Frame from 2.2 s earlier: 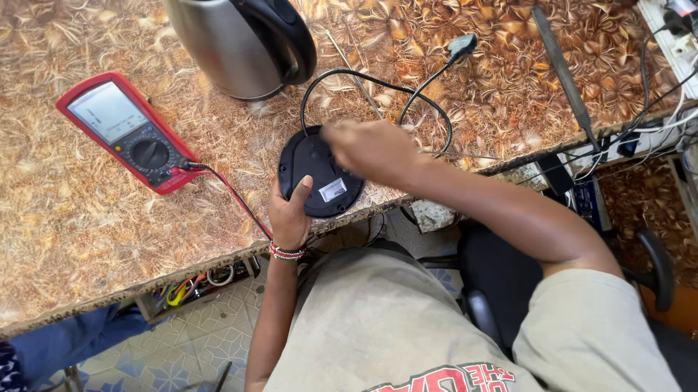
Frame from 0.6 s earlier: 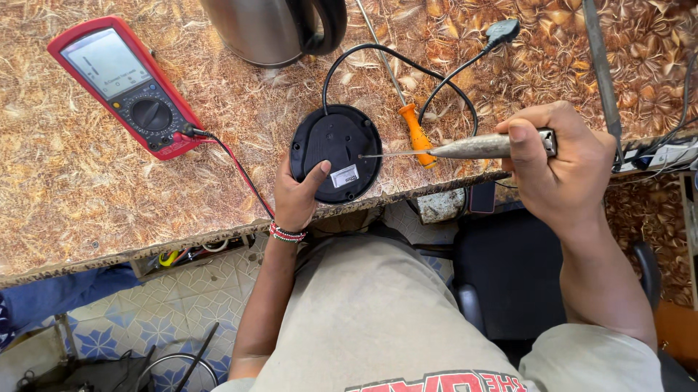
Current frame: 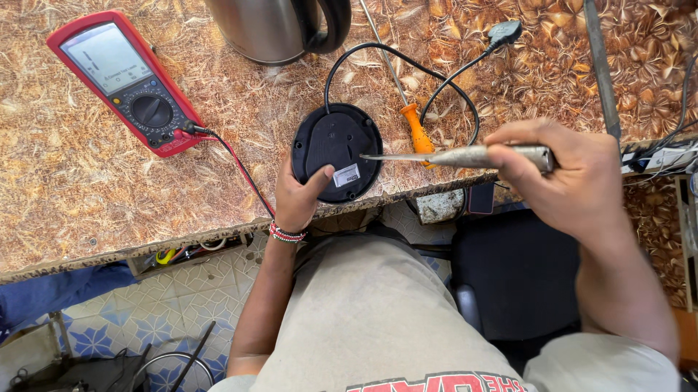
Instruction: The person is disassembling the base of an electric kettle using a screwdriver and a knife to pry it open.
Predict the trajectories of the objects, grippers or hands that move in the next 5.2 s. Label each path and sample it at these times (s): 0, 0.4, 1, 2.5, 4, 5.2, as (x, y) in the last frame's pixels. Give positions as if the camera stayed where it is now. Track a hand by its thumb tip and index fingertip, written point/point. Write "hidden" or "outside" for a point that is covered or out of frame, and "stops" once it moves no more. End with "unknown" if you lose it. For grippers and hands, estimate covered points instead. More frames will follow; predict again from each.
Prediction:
round black kettle base: (337, 152) (337, 147) (330, 135) (337, 147) (333, 153) (340, 149)
metal knife: (464, 157) (444, 168) (429, 162) (436, 166) (448, 173) (437, 191)
black plastic cover plate with label: (335, 151) (334, 146) (330, 137) (336, 145) (333, 151) (338, 146)
left hand: (332, 173)/(316, 152) (339, 182)/(326, 151) (334, 179)/(326, 154) (337, 180)/(326, 157) (337, 178)/(330, 151) (335, 176)/(326, 149)
right hand: (496, 156)/(494, 146) (482, 179)/(444, 169) (451, 184)/(428, 166) (475, 199)/(457, 159) (486, 201)/(493, 188) (498, 214)/(487, 242)

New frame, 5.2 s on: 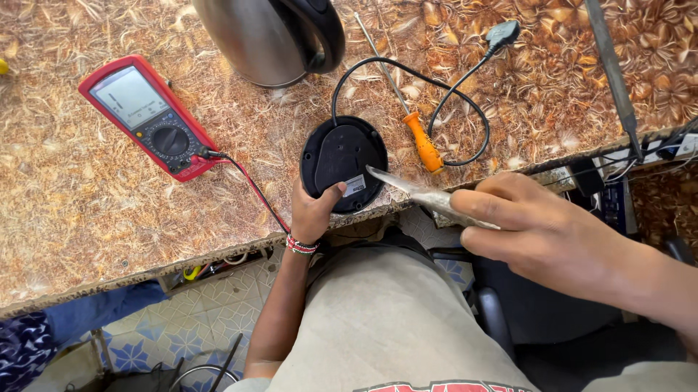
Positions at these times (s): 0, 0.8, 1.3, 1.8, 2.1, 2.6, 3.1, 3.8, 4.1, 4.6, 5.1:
metal knife: (436, 200) (462, 165) (451, 178) (444, 163) (432, 164) (435, 180) (430, 180) (232, 344) (248, 306) hidden hidden
left hand: (343, 189)/(333, 164) (345, 193)/(327, 166) (339, 182)/(320, 161) (341, 182)/(299, 162) (338, 182)/(298, 160) (336, 181)/(296, 160) (330, 185)/(287, 160) (297, 309)/(318, 306) (256, 301)/(269, 290) (220, 279)/(225, 285) (301, 237)/(306, 238)
right hand: (498, 219)/(489, 247) (549, 182)/(521, 160) (568, 159)/(509, 176) (549, 162)/(493, 134) (517, 135)/(458, 169) (530, 151)/(459, 170) (550, 167)/(470, 166) (287, 373)/(318, 359) (275, 339)/(280, 333) (331, 265)/(330, 268) (401, 171)/(395, 167)

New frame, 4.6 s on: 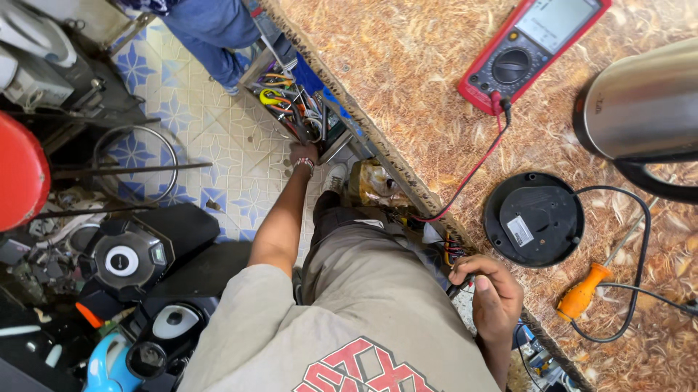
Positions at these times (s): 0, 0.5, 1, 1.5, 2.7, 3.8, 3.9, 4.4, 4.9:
round black kettle base: (533, 219) (533, 219) (533, 219) (538, 224) (535, 220) (543, 226) (545, 228) (543, 231) (554, 231)
black plastic cover plate with label: (536, 220) (536, 220) (536, 220) (541, 225) (541, 221) (550, 227) (551, 229) (548, 232) (560, 233)
left hand: (309, 141)/(301, 147) (400, 204)/(393, 205) (492, 252)/(489, 220) (533, 237)/(516, 203) (530, 237)/(523, 199) (542, 241)/(531, 210) (544, 241)/(531, 211) (541, 245)/(532, 213) (544, 246)/(548, 212)
right hand: (482, 283)/(463, 277) (574, 293)/(570, 285) (547, 254)/(553, 257) (539, 256)/(544, 260) (545, 258)/(550, 255) (561, 265)/(559, 258) (602, 290)/(593, 283) (652, 350)/(666, 351) (519, 267)/(584, 254)

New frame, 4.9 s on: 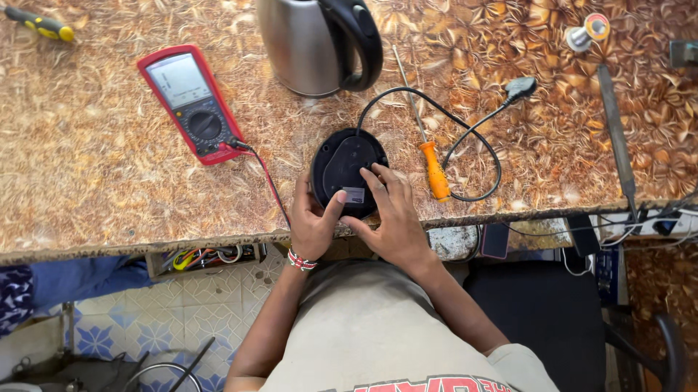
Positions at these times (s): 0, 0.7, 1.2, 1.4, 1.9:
round black kettle base: (349, 173) (371, 181) (364, 184) (360, 186) (352, 175)
black plastic cover plate with label: (349, 172) hidden hidden hidden (370, 205)
left hand: (342, 195)/(324, 172) (369, 218)/(367, 193) (363, 220)/(373, 198) (359, 215)/(368, 190) (340, 194)/(352, 180)
right hand: (344, 225)/(363, 174) (361, 232)/(382, 184) (374, 223)/(378, 180) (377, 213)/(380, 176) (385, 211)/(389, 182)

